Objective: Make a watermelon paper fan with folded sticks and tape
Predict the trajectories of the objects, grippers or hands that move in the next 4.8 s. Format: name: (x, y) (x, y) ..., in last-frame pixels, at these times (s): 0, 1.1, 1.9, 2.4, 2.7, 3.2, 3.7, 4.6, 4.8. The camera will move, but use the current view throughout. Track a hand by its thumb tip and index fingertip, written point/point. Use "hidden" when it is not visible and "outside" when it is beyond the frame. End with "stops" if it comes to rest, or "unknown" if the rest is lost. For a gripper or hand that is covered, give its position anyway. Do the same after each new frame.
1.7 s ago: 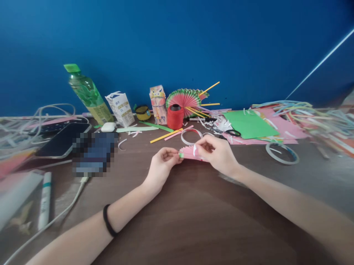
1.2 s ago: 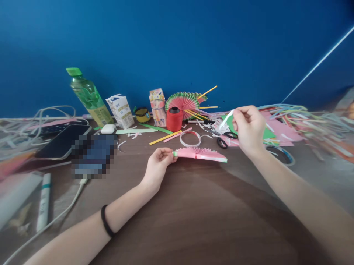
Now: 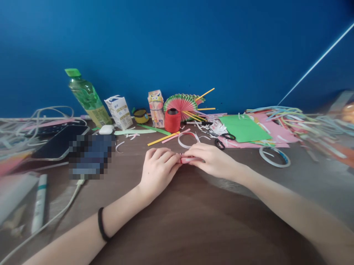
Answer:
pink and green pleated paper fan: (185, 159) (181, 164) (181, 165) (182, 165) (182, 166) (181, 165) (181, 165) (183, 168) (183, 168)
left hand: (179, 163)/(182, 160) (181, 166)/(182, 164) (181, 167)/(183, 165) (181, 167)/(182, 165) (181, 167)/(183, 166) (182, 167)/(182, 165) (182, 166)/(181, 165) (184, 170)/(185, 168) (184, 170)/(185, 167)
right hand: (187, 162)/(182, 160) (184, 162)/(185, 166) (187, 164)/(187, 169) (185, 165)/(186, 169) (187, 167)/(187, 170) (189, 166)/(187, 169) (188, 163)/(186, 166) (190, 167)/(188, 171) (191, 167)/(188, 171)

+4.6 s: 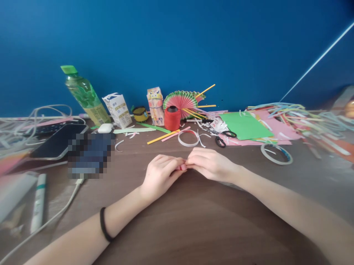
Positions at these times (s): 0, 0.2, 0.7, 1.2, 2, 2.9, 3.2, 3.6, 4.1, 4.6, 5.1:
pink and green pleated paper fan: (183, 167) (182, 167) (182, 166) (182, 165) (190, 156) (194, 166) (193, 164) (189, 158) (178, 155) (173, 155) (179, 156)
pink folded paper stick: (175, 134) (175, 134) (175, 134) (175, 134) (175, 134) (159, 135) (177, 104) (175, 124) (177, 152) (180, 152) (188, 152)
left hand: (183, 169)/(184, 167) (183, 169)/(185, 166) (184, 168)/(184, 166) (183, 168)/(183, 165) (178, 162)/(179, 158) (180, 164)/(182, 161) (178, 163)/(181, 160) (175, 159)/(177, 159) (173, 158)/(173, 157) (172, 158)/(172, 157) (173, 152)/(173, 149)
right hand: (190, 166)/(187, 169) (191, 166)/(188, 170) (190, 166)/(186, 169) (190, 164)/(188, 169) (219, 121)/(220, 126) (169, 132)/(167, 137) (182, 102)/(182, 100) (190, 127)/(189, 128) (182, 154)/(187, 155) (184, 152)/(186, 152) (180, 149)/(183, 149)

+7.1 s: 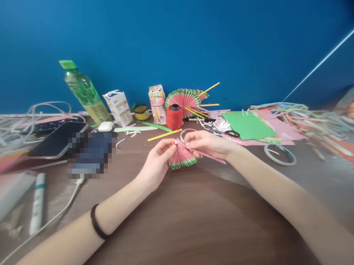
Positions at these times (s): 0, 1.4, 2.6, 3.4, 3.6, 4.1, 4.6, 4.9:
pink and green pleated paper fan: (181, 156) (179, 154) (176, 150) (172, 150) (173, 150) (170, 151) stops
pink folded paper stick: (202, 152) (198, 155) (194, 151) (190, 155) (192, 152) (187, 158) (186, 157) (189, 156)
left hand: (178, 146)/(177, 143) (176, 144)/(178, 137) (175, 143)/(172, 136) (179, 152)/(170, 137) (180, 151)/(170, 137) (176, 154)/(170, 138) stops
right hand: (185, 147)/(188, 146) (180, 147)/(187, 148) (184, 148)/(189, 150) (179, 149)/(185, 151) (180, 148)/(187, 150) (177, 154)/(182, 153) (178, 153)/(185, 156) (179, 153)/(188, 157)

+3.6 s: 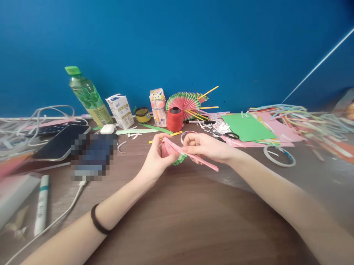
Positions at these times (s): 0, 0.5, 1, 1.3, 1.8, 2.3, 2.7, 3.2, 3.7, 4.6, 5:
pink folded paper stick: (192, 155) (187, 160) (187, 159) (189, 158) (190, 157) (190, 157) (190, 158) (188, 156) (188, 156) (183, 159) (181, 156)
left hand: (181, 154)/(171, 139) (177, 157)/(172, 140) (176, 157)/(170, 141) (175, 157)/(171, 142) (178, 156)/(171, 141) (180, 156)/(171, 141) (179, 159)/(172, 142) (178, 156)/(171, 141) (179, 155)/(171, 141) (178, 153)/(168, 131) (175, 146)/(173, 139)
right hand: (181, 150)/(187, 152) (178, 156)/(183, 155) (179, 155)/(185, 158) (179, 155)/(188, 159) (180, 155)/(187, 159) (180, 155)/(189, 160) (180, 156)/(187, 161) (180, 154)/(185, 159) (180, 154)/(187, 160) (177, 156)/(181, 154) (181, 152)/(168, 137)

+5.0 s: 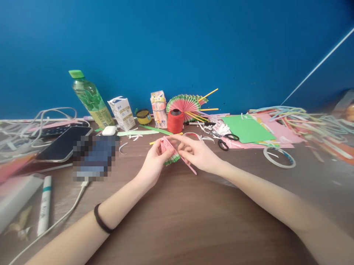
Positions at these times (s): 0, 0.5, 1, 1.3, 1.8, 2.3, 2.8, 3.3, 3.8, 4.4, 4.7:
pink and green pleated paper fan: (170, 152) (171, 156) (171, 154) (171, 153) (171, 151) (184, 122) (185, 115) (178, 132) (180, 134) (179, 136) (180, 138)
pink folded paper stick: (181, 157) (186, 165) (185, 164) (185, 161) (189, 159) (204, 137) (205, 136) (198, 131) stops
yellow folded paper stick: (164, 138) (164, 138) (164, 138) (164, 138) (164, 138) (169, 138) (161, 129) (146, 113) (163, 126) (166, 131) (166, 133)
left hand: (176, 148)/(174, 140) (177, 149)/(173, 138) (176, 149)/(171, 134) (177, 147)/(171, 131) (165, 138)/(172, 138) (157, 150)/(161, 140) (151, 146)/(156, 145) (145, 127)/(150, 128) (154, 133)/(158, 127) (157, 137)/(162, 134) (158, 139)/(162, 137)
right hand: (181, 153)/(169, 138) (181, 155)/(165, 144) (179, 158)/(165, 141) (175, 160)/(168, 136) (178, 153)/(171, 135) (195, 129)/(192, 113) (196, 128)/(195, 112) (195, 136)/(186, 124) (198, 136)/(185, 126) stops

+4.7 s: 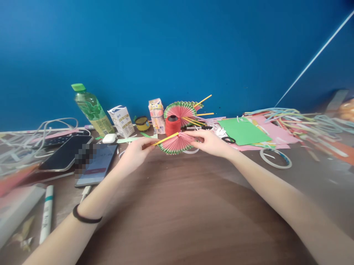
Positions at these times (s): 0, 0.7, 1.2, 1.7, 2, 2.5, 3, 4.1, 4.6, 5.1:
pink and green pleated paper fan: (176, 144) (176, 144) (177, 144) (177, 145) (177, 147) (174, 149) (172, 151) (180, 154) stops
pink folded paper stick: (192, 138) (193, 140) (193, 140) (194, 147) (191, 154) (186, 162) (175, 169) (178, 178) (186, 177) (177, 174)
yellow folded paper stick: (163, 140) (164, 142) (166, 142) (164, 152) (167, 156) (170, 146) (171, 139) hidden hidden (173, 176)
left hand: (156, 146)/(160, 143) (157, 147)/(160, 145) (158, 149)/(166, 142) (161, 158)/(170, 136) (167, 162)/(171, 140) (178, 164)/(170, 138) (177, 164)/(172, 142) (180, 170)/(182, 141) (190, 168)/(182, 149) (187, 162)/(189, 156)
right hand: (194, 143)/(180, 133) (193, 144)/(179, 133) (191, 145)/(179, 133) (188, 147)/(178, 131) (182, 150)/(174, 133) (178, 152)/(174, 135) (175, 154)/(171, 139) (186, 142)/(184, 141) stops

